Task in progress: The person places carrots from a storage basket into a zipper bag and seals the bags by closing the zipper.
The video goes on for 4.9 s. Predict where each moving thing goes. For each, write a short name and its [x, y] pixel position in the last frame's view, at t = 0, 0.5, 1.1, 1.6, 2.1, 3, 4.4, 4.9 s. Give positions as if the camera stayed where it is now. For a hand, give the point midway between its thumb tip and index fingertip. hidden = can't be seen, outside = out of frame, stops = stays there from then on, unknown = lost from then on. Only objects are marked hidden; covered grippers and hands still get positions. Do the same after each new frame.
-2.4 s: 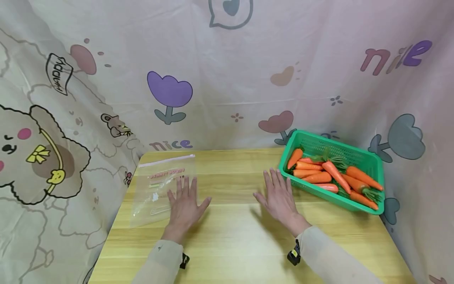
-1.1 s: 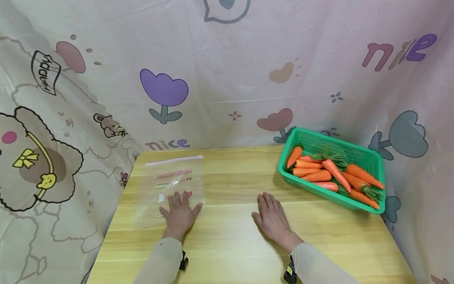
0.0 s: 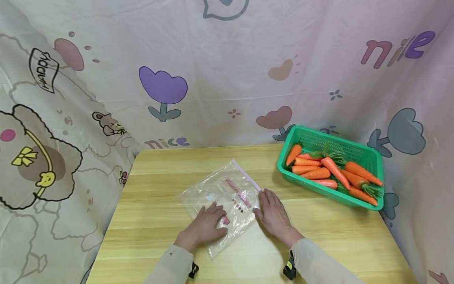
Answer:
clear zipper bag with pink seal: [223, 205] [221, 205] [214, 207] [211, 207] [211, 207] [211, 204] [217, 207] [218, 208]
left hand: [222, 224] [220, 216] [216, 212] [228, 203] [242, 200] [237, 198] [220, 192] [223, 200]
right hand: [254, 203] [249, 214] [246, 223] [259, 210] [261, 209] [257, 203] [247, 194] [249, 194]

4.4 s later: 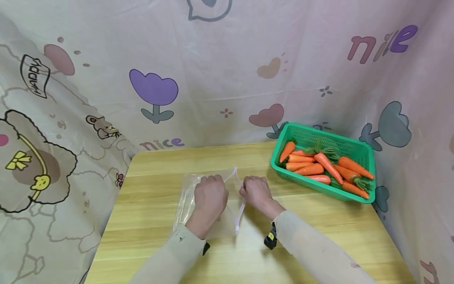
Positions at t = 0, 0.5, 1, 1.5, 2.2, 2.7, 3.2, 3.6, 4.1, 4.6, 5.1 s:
clear zipper bag with pink seal: [209, 204] [211, 205] [210, 204] [213, 204] [208, 203] [205, 203] [202, 203] [201, 204] stops
right hand: [240, 192] [242, 191] [241, 190] [245, 187] [238, 185] [253, 175] [278, 168] [309, 161] [328, 169] [332, 171] [333, 168]

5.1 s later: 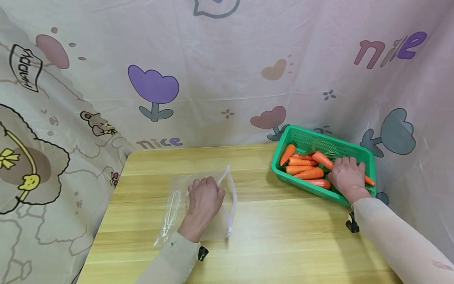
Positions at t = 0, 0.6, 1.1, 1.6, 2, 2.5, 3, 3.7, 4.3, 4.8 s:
clear zipper bag with pink seal: [198, 207] [200, 205] [201, 203] [204, 200] [211, 202] [223, 202] [219, 199] [217, 201] stops
glossy carrot with broad leaves: [328, 164] [326, 158] [306, 157] [272, 171] [254, 185] [238, 189] [229, 189] [228, 192] stops
left hand: [210, 194] [210, 191] [210, 188] [211, 185] [217, 185] [222, 183] [212, 180] [215, 188] [211, 183] [211, 186]
right hand: [334, 173] [331, 166] [313, 160] [280, 172] [259, 183] [241, 187] [248, 179] [240, 186] [246, 183] [300, 163]

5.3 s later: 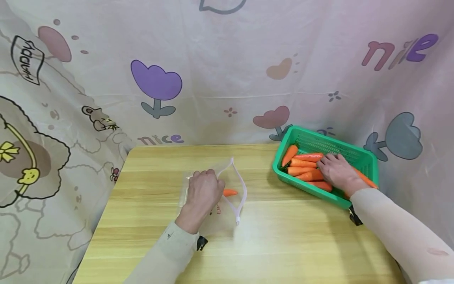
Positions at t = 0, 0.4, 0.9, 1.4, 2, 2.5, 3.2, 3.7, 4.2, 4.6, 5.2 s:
glossy carrot with broad leaves: [225, 192] [225, 193] [224, 194] [224, 194] [223, 193] [224, 191] [227, 192] [234, 191] [216, 205] [215, 204] [221, 207]
plump orange carrot: [311, 176] [311, 176] [312, 173] [314, 163] [315, 159] [301, 151] [244, 181] [237, 184] [223, 182] [213, 181] [198, 179]
right hand: [319, 169] [317, 172] [321, 173] [325, 165] [324, 164] [312, 156] [256, 176] [240, 177] [248, 183] [245, 202] [243, 185]

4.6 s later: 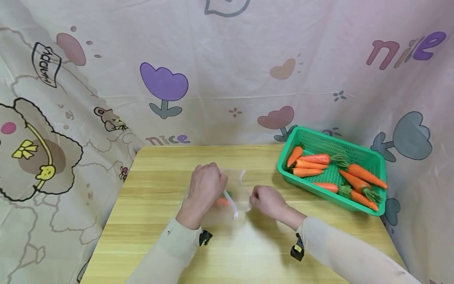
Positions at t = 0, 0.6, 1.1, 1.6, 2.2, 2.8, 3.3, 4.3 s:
plump orange carrot: [216, 177] [201, 176] [197, 178] [195, 177] [194, 177] [194, 175] stops
right hand: [249, 201] [247, 184] [247, 184] [248, 183] [280, 162] [315, 151] [318, 150] [321, 157]

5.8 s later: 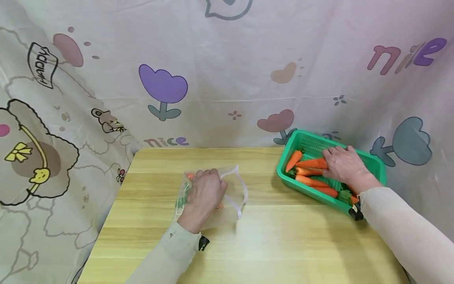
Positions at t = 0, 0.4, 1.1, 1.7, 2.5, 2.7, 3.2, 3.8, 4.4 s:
clear zipper bag with pink seal: [212, 200] [211, 200] [218, 196] [228, 203] [228, 198] [228, 198] [224, 199] [220, 199] [222, 196]
glossy carrot with broad leaves: [220, 206] [219, 206] [219, 201] [229, 207] [221, 212] [219, 213] hidden hidden hidden
glossy carrot with thin stalks: [314, 163] [316, 163] [268, 179] [245, 191] [228, 204] [226, 206] [221, 208] stops
left hand: [214, 185] [212, 185] [211, 180] [226, 183] [220, 175] [219, 174] [220, 179] [220, 178] [210, 175]
right hand: [323, 168] [325, 168] [281, 182] [247, 196] [254, 194] [262, 200] [250, 202] [234, 185] [250, 186]

